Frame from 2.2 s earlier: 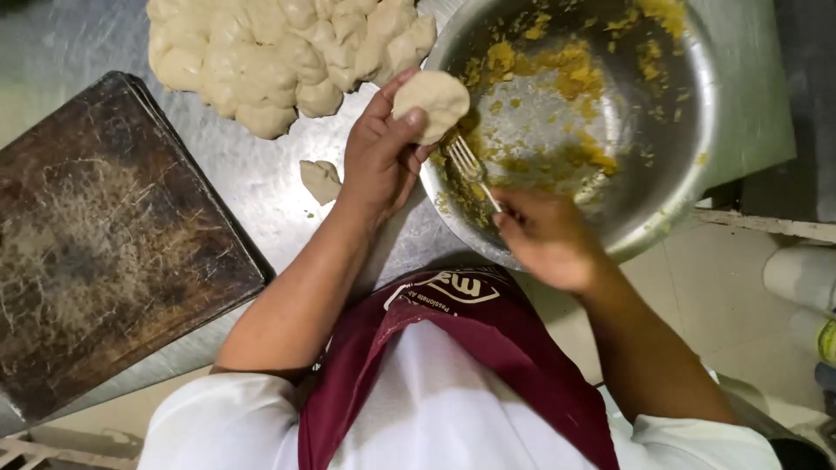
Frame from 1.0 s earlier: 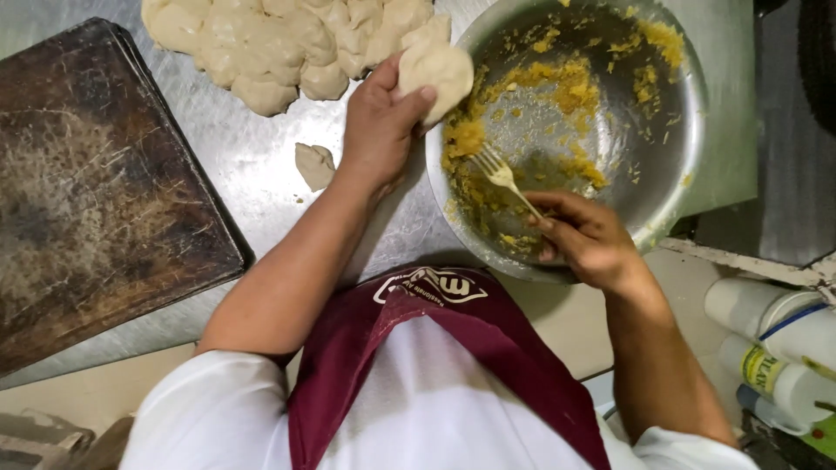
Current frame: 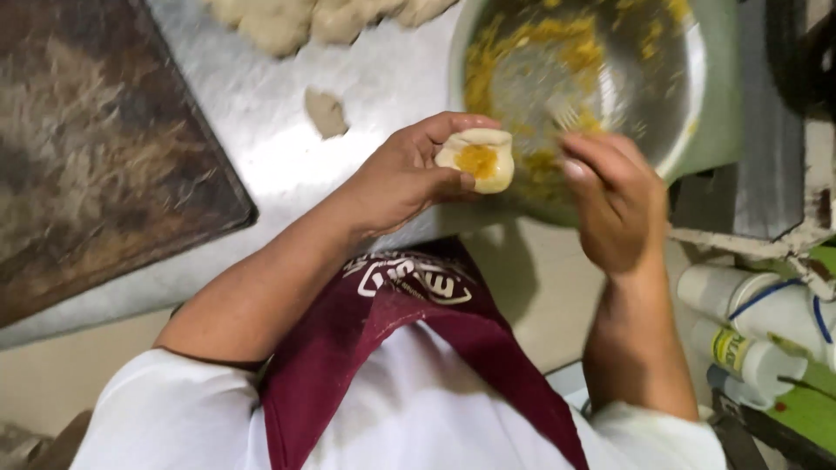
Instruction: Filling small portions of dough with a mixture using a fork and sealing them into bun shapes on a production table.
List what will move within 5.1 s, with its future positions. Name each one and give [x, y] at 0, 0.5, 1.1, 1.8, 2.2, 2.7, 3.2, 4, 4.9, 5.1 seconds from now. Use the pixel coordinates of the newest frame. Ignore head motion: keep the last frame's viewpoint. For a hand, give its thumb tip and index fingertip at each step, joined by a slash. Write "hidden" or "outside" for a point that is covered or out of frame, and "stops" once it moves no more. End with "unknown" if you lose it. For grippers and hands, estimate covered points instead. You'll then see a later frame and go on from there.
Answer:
metal fork: [570, 127] [559, 99] [559, 99] [559, 99] [559, 99] [559, 99] [559, 99] [559, 99] [550, 109] [534, 112]
small dough portion: [477, 159] [358, 206] [375, 202] [384, 200] [276, 190] outside stops
small dough portion: [325, 112] [325, 112] [325, 112] [325, 112] [325, 112] [325, 112] [334, 139] [348, 174] [404, 160] [459, 159]
left hand: [477, 178]/[494, 119] [347, 245]/[336, 166] [372, 208]/[370, 185] [213, 236]/[154, 203] outside outside [220, 243]/[217, 214] [355, 226]/[363, 195] [397, 175]/[415, 142] [448, 150]/[462, 135]
right hand: [567, 159]/[563, 139] [367, 214]/[362, 203] [373, 206]/[365, 198] [373, 183]/[368, 156] [251, 201]/[241, 162] [2, 72]/outside [343, 144]/[333, 130] [350, 129]/[337, 96] [576, 145]/[568, 129] [556, 151]/[543, 144]

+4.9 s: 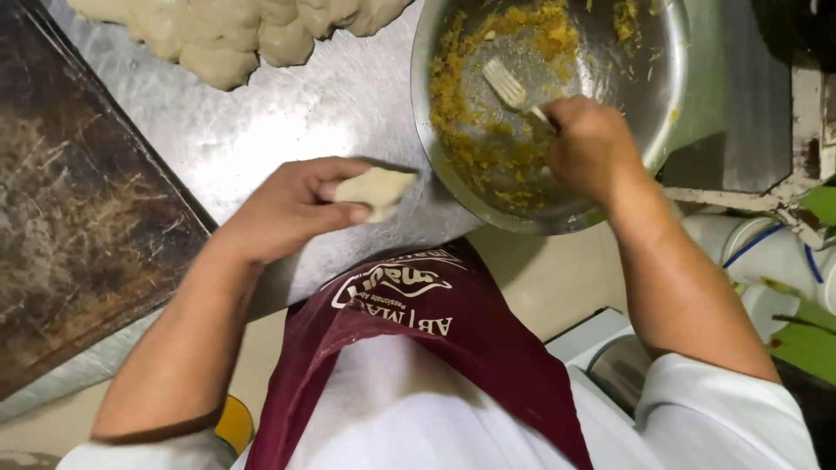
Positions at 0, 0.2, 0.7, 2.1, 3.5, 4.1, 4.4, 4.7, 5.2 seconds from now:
metal fork: [525, 104] [508, 111] [473, 152] [529, 164] [567, 152] [546, 93] stops
small dough portion: [374, 192] [433, 179] [443, 174] [416, 56] [504, 103] [388, 164] [342, 205] [351, 212] [338, 212]
left hand: [367, 214]/[383, 173] [419, 176]/[432, 155] [424, 181]/[443, 158] [413, 64]/[416, 27] [497, 92]/[505, 86] [392, 184]/[372, 134] [333, 232]/[318, 190] [341, 224]/[339, 218] [327, 227]/[326, 184]
right hand: [555, 140]/[546, 123] [535, 149]/[522, 143] [490, 202]/[481, 192] [561, 198]/[542, 176] [606, 214]/[600, 198] [420, 193]/[408, 164] [352, 224]/[342, 212] [338, 227]/[332, 223] [316, 207]/[303, 180]

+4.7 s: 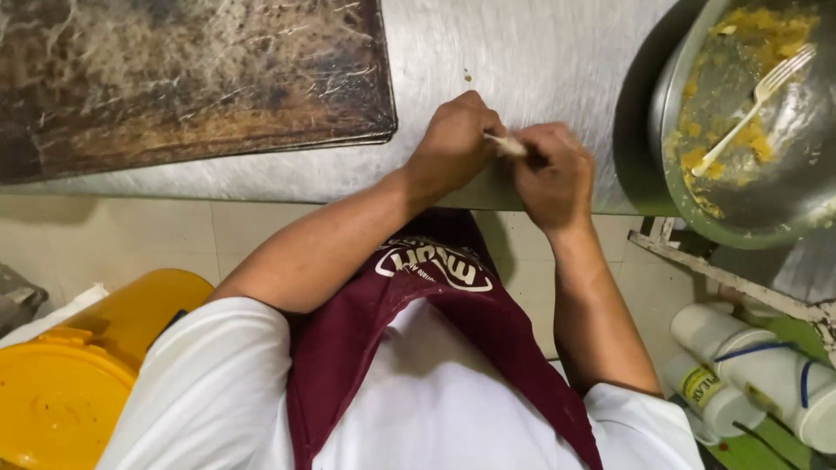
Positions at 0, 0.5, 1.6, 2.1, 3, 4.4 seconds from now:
small dough portion: [507, 144] [505, 135] outside outside stops
left hand: [501, 149]/[506, 142] [496, 144]/[517, 101] outside outside [413, 36]/[411, 16] [369, 158]/[385, 131]
right hand: [511, 148]/[513, 140] [532, 111]/[540, 77] outside outside outside [508, 152]/[491, 131]

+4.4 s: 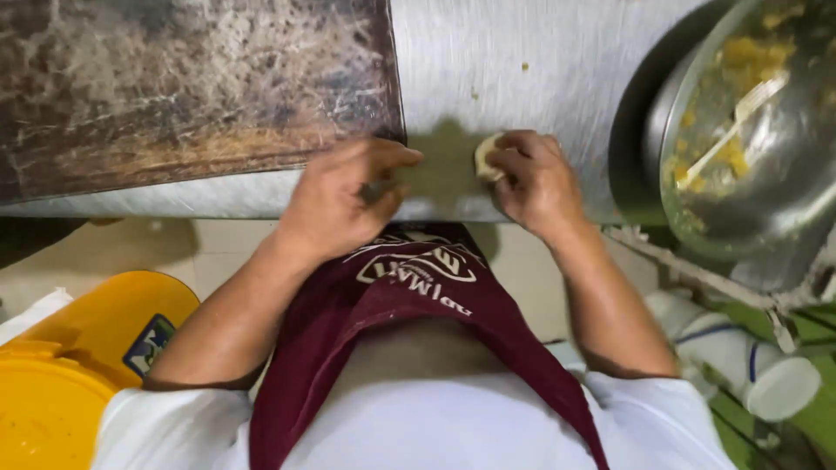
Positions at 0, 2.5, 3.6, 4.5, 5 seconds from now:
metal fork: [734, 127] outside [657, 165] [753, 206] [773, 210]
small dough portion: [490, 157] [639, 51] [763, 68] [758, 154] [793, 164]
left hand: [395, 188]/[412, 163] [643, 72]/[651, 42] [771, 76]/[788, 40] [775, 135]/[746, 133] [825, 182]/[790, 143]
right hand: [517, 176]/[501, 155] [820, 214]/[812, 217] [686, 213]/[675, 166] [788, 266]/[815, 222] [815, 278]/outside

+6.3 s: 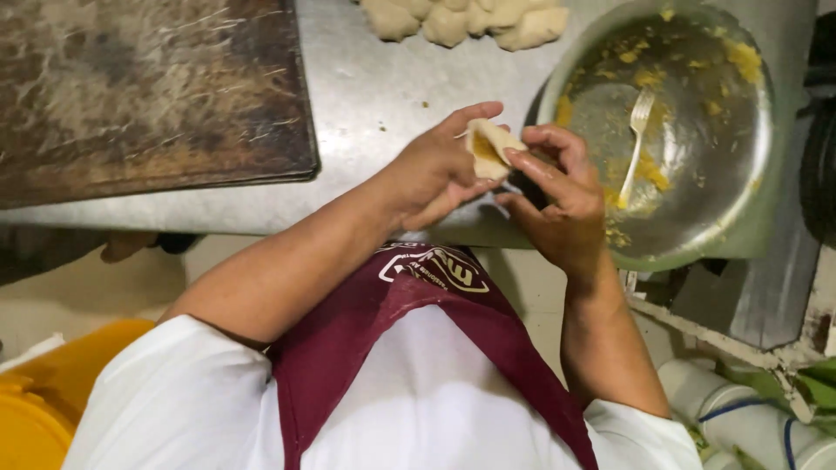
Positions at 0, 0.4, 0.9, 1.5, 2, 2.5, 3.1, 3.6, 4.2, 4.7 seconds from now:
small dough portion: [492, 149] [448, 184] [432, 187] [424, 181] [422, 182] [424, 187] [420, 187] [422, 181] [387, 156] outside
left hand: [473, 182]/[493, 110] [424, 178]/[437, 169] [424, 187]/[424, 182] [420, 198]/[426, 187] [425, 189]/[429, 135] [423, 191]/[420, 183] [419, 210]/[419, 188] [400, 194]/[411, 176] [125, 157]/[120, 144] [17, 87]/[19, 69]
right hand: [493, 191]/[509, 148] [460, 185]/[466, 175] [434, 184]/[438, 184] [426, 184]/[435, 150] [443, 186]/[437, 151] [429, 197]/[420, 185] [423, 182]/[424, 187] [439, 155]/[430, 145] [374, 165]/[369, 116] outside

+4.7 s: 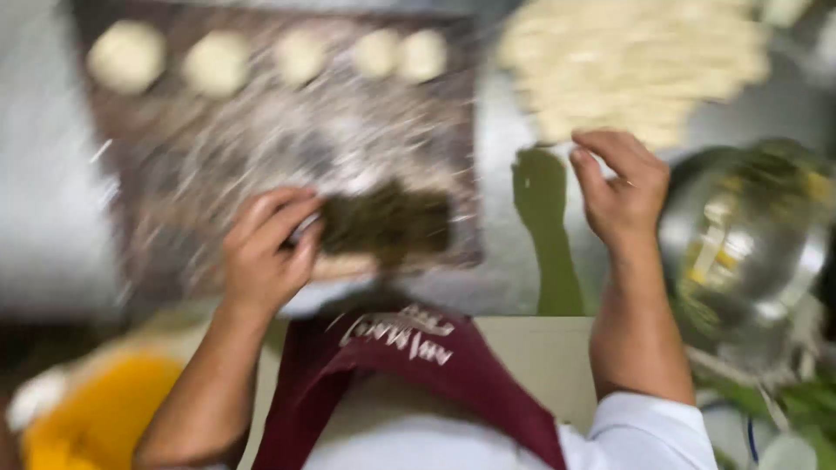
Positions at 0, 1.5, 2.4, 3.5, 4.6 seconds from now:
small dough portion: hidden hidden outside hidden [542, 249]
small dough portion: hidden hidden [803, 271] [615, 203] [615, 203]
left hand: [313, 218]/[320, 203] [605, 189]/[609, 172] [619, 204]/[622, 181] [565, 256]/[566, 234] [528, 306]/[554, 267]
right hand: [578, 146]/[574, 142] outside outside/[788, 145] outside [606, 200]/[580, 173]

